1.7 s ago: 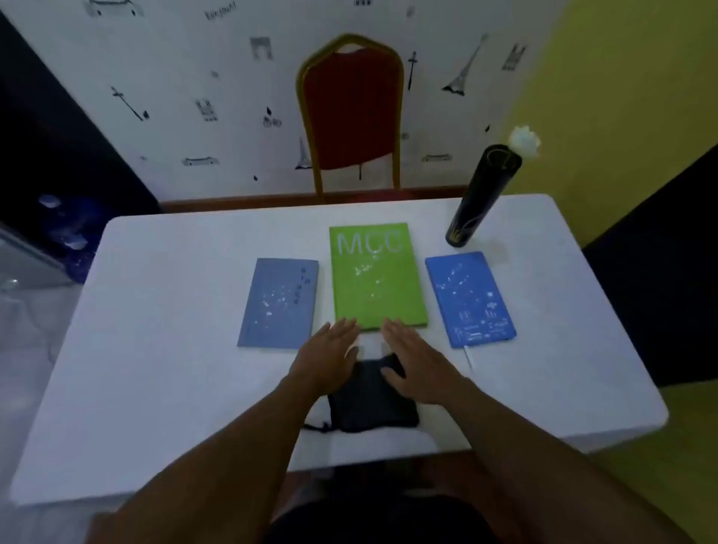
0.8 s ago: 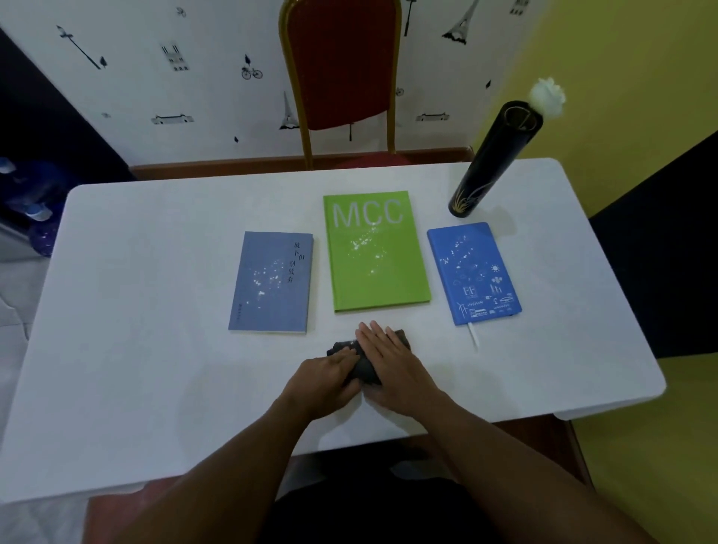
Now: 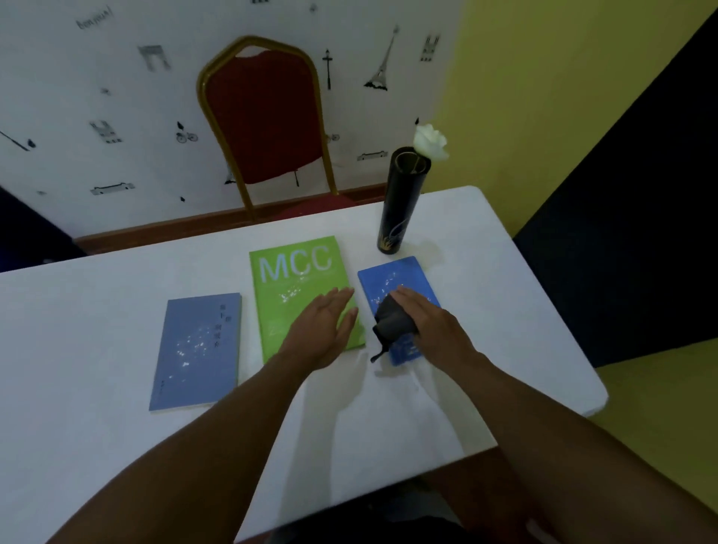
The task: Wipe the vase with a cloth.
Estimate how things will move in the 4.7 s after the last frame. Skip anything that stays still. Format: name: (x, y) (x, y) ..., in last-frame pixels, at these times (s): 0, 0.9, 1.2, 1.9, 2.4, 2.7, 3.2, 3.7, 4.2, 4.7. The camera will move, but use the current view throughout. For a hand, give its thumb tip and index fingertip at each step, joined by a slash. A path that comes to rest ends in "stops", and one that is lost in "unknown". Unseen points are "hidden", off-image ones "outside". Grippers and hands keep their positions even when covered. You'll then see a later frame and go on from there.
dark grey cloth: (394, 322) (430, 247) (442, 236) (421, 260) (425, 229) (430, 284) (434, 229) (445, 214) (429, 257) (432, 234)
black vase with white rose: (402, 203) (402, 197) (398, 202) (398, 233) (407, 236) (412, 229) (414, 235) (417, 247) (412, 239) (416, 240)
left hand: (353, 309)/(350, 285) (428, 195)/(394, 173) (419, 188)/(393, 170) (400, 177)/(389, 185) (412, 174)/(402, 178) (414, 169)/(406, 172) (429, 163)/(413, 175) (428, 169)/(431, 190) (425, 161)/(426, 175) (439, 158)/(433, 174)
right hand: (422, 335)/(399, 293) (453, 255)/(435, 225) (455, 246)/(445, 215) (425, 280)/(425, 235) (427, 244)/(426, 209) (435, 298)/(431, 254) (436, 242)/(437, 204) (438, 231)/(457, 190) (438, 272)/(429, 232) (437, 240)/(432, 209)

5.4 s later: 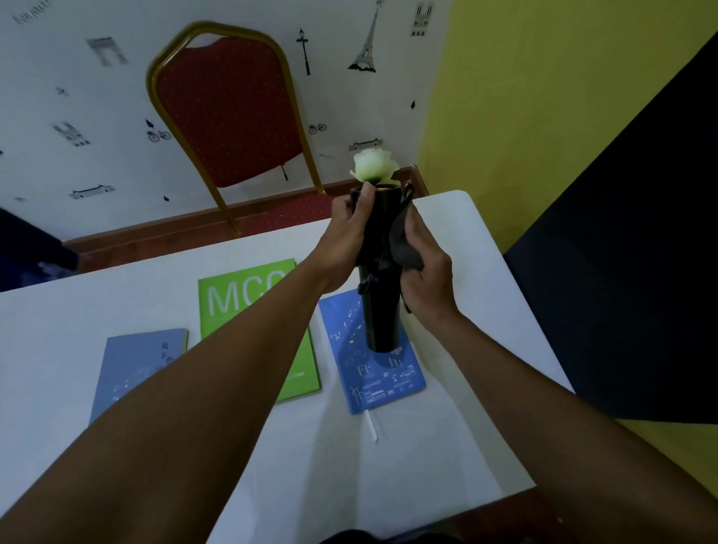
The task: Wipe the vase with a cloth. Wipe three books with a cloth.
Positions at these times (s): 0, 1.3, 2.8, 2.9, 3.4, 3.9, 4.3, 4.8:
dark grey cloth: (402, 241) (404, 246) (515, 340) (521, 342) (509, 350) (507, 351) (486, 348) (399, 300)
black vase with white rose: (380, 273) (379, 272) (489, 252) (504, 252) (533, 248) stops
left hand: (371, 184)/(371, 201) (391, 180)/(387, 194) (517, 229)/(498, 193) (535, 236)/(515, 196) (574, 246)/(553, 199) (564, 252)/(545, 208) (440, 317)/(423, 277) (367, 412)/(321, 353)
right hand: (411, 261)/(412, 206) (413, 262)/(417, 211) (525, 371)/(530, 323) (534, 371)/(535, 328) (514, 378)/(513, 335) (512, 379)/(509, 336) (491, 374)/(495, 326) (402, 315)/(411, 280)

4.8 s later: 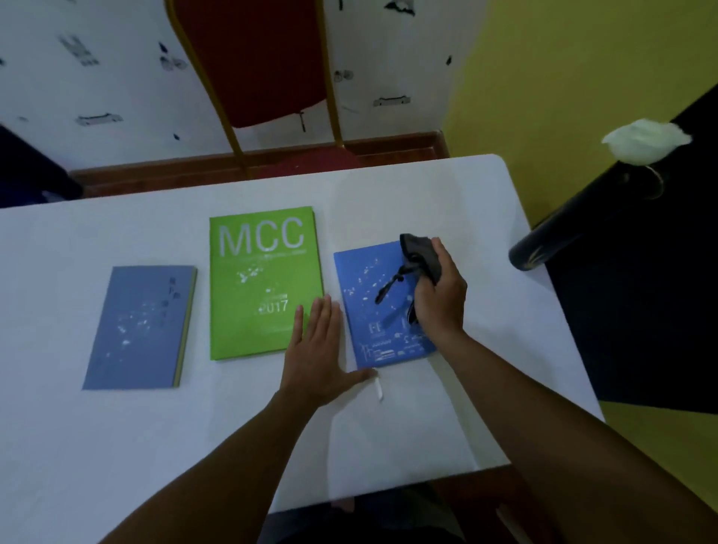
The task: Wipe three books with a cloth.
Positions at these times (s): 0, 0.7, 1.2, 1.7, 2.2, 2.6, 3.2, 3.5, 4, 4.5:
dark grey cloth: (422, 260) (381, 298) (375, 274) (401, 332) (379, 279) (389, 313) (401, 331) (401, 294) (390, 314) (284, 310)
left hand: (376, 369)/(333, 306) (372, 365)/(352, 319) (371, 365)/(344, 321) (367, 362)/(344, 322) (369, 364)/(345, 322) (369, 364)/(350, 324) (367, 364)/(346, 323) (366, 366)/(342, 325) (331, 356)/(335, 333) (227, 354)/(214, 326)
right hand: (424, 276)/(437, 241) (362, 328)/(353, 298) (364, 282)/(357, 259) (395, 356)/(383, 328) (358, 297)/(352, 268) (371, 329)/(358, 301) (382, 359)/(372, 327) (397, 312)/(380, 288) (379, 329)/(362, 311) (270, 324)/(261, 305)

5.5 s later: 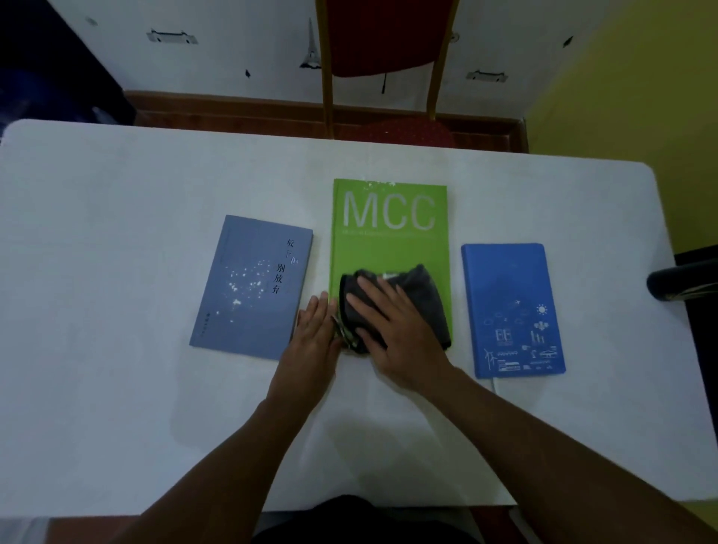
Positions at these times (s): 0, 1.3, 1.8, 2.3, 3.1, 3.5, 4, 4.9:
dark grey cloth: (397, 301) (396, 300) (386, 236) (394, 332) (268, 241) (253, 318) (254, 262) (260, 309)
left hand: (338, 338)/(331, 300) (344, 335)/(332, 300) (344, 337)/(332, 301) (329, 334)/(329, 294) (211, 355)/(192, 322) (206, 351)/(199, 319) stops
right hand: (361, 326)/(354, 291) (374, 339)/(358, 294) (350, 255)/(359, 213) (381, 345)/(357, 322) (290, 266)/(264, 220) (247, 346)/(215, 313) (254, 290)/(218, 249) (263, 336)/(228, 297)

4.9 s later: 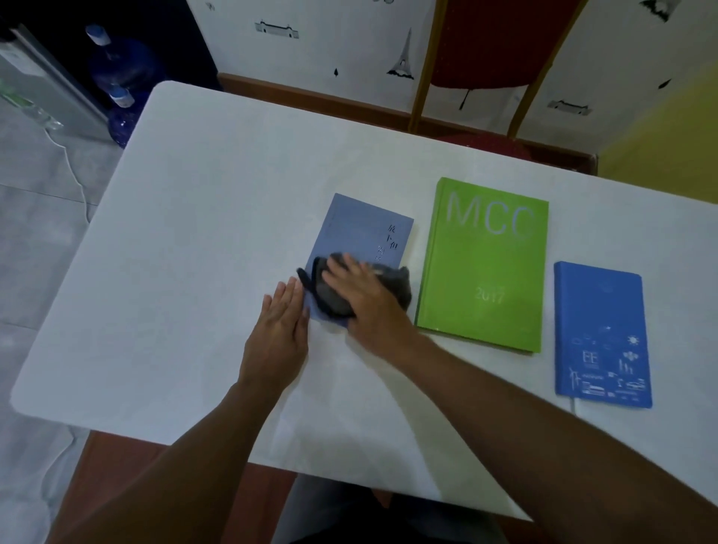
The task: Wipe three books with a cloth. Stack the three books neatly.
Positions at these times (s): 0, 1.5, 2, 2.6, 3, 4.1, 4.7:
dark grey cloth: (357, 286) (393, 381) (474, 392) (463, 433) (474, 433) (466, 427) (466, 427)
bright blue book with ribbon: (602, 333) (602, 333) (602, 333) (602, 333) (602, 333) (605, 333) (548, 284)
left hand: (303, 312)/(297, 283) (356, 331)/(349, 299) (436, 388)/(440, 382) (449, 442)/(451, 393) (455, 424)/(449, 381) (592, 370)/(583, 327) (520, 309)/(501, 272)
right hand: (355, 312)/(331, 269) (420, 394)/(383, 356) (475, 409)/(470, 377) (482, 465)/(473, 413) (502, 445)/(496, 394) (628, 365)/(656, 344) (554, 316)/(597, 288)

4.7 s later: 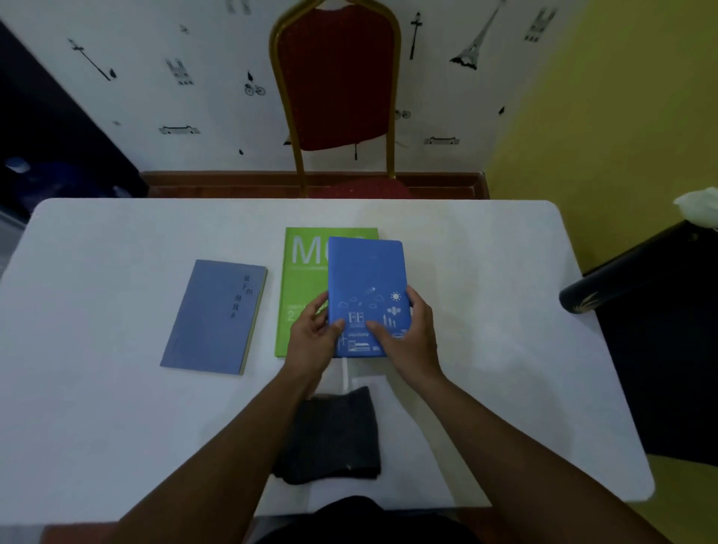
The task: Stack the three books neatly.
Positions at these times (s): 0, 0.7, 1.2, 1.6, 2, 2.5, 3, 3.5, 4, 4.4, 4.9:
bright blue book with ribbon: (369, 296) (323, 294) (322, 295) (321, 296) (321, 296) (321, 296) (321, 296) (321, 296) (321, 296) (321, 349) (331, 355)
grey-blue book: (215, 316) (215, 316) (215, 316) (221, 312) (219, 316) (221, 306) (313, 287) (320, 290) (324, 291) (323, 290) (328, 295)
green MCC book: (307, 286) (307, 286) (307, 286) (307, 286) (307, 286) (307, 286) (307, 286) (307, 286) (307, 286) (368, 276) (372, 278)
left hand: (342, 321)/(328, 294) (294, 315)/(283, 292) (297, 314)/(288, 294) (218, 324)/(208, 303) (194, 344)/(178, 328) (189, 308)/(199, 315) (288, 296)/(285, 281) (306, 318)/(287, 274) (309, 321)/(292, 279) (295, 295)/(285, 284) (320, 281)/(305, 293)
right hand: (370, 321)/(408, 290) (338, 313)/(355, 294) (342, 319)/(350, 295) (282, 343)/(265, 315) (224, 358)/(249, 310) (240, 339)/(272, 293) (330, 313)/(344, 288) (332, 316)/(357, 280) (330, 321)/(360, 280) (345, 305)/(380, 284) (346, 303)/(382, 281)

